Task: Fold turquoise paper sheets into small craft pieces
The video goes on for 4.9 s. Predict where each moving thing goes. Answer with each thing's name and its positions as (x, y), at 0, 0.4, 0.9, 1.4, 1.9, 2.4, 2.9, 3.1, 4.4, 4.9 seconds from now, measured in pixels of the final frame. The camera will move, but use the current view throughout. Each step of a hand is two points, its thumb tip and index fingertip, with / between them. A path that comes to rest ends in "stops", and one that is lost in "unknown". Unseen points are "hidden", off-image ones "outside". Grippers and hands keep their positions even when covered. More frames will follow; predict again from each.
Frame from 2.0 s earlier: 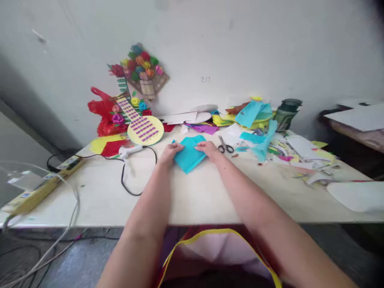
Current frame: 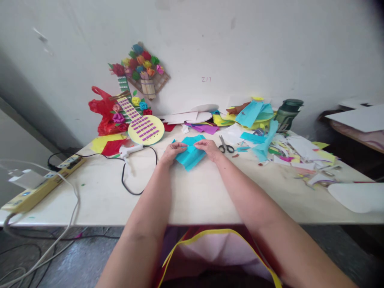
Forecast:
right hand: (195, 146)/(194, 145) (197, 140)/(195, 144) (194, 145)/(199, 148) (192, 147)/(197, 150) (191, 148)/(195, 152) (192, 147)/(196, 151) (195, 139)/(199, 146) (197, 137)/(197, 143) unknown

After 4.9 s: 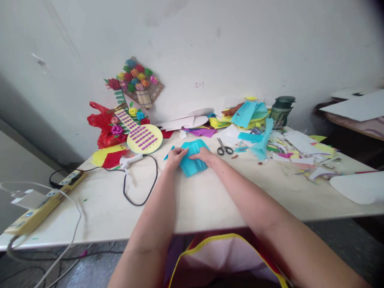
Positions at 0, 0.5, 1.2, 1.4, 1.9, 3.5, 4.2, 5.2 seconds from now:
right hand: (188, 158)/(190, 154) (188, 157)/(190, 153) (188, 158)/(190, 153) (187, 158)/(191, 153) (188, 154)/(191, 152) (189, 156)/(191, 151) (190, 152)/(192, 150) (191, 148)/(195, 151)

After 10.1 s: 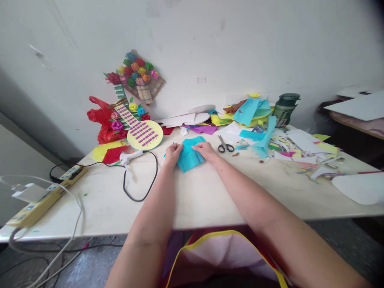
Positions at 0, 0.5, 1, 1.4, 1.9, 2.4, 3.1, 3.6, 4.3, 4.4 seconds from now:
left hand: (184, 144)/(180, 150) (185, 144)/(181, 150) (190, 147)/(186, 153) (191, 149)/(185, 153) (189, 146)/(184, 152) (190, 146)/(183, 153) (187, 145)/(181, 152) (186, 144)/(179, 152) (188, 145)/(180, 152) (189, 146)/(181, 153)

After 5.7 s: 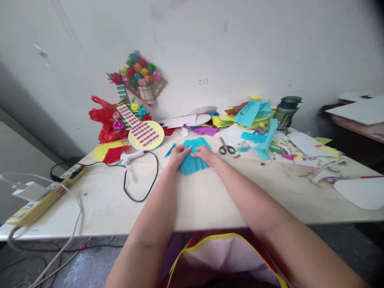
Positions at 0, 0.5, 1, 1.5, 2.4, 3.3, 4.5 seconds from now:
right hand: (189, 155)/(196, 155) (188, 157)/(195, 156) (188, 155)/(192, 153) (191, 148)/(194, 149) (194, 147)/(203, 149) (193, 150)/(198, 149) (192, 149)/(190, 146)

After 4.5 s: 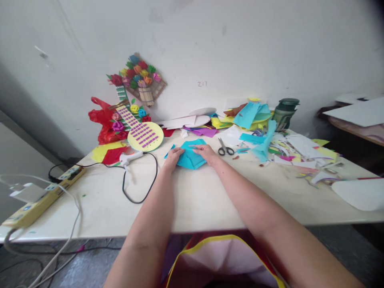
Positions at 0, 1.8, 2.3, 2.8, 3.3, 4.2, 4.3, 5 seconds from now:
right hand: (191, 151)/(190, 147) (193, 155)/(187, 152) (192, 148)/(189, 153) (190, 151)/(196, 155) stops

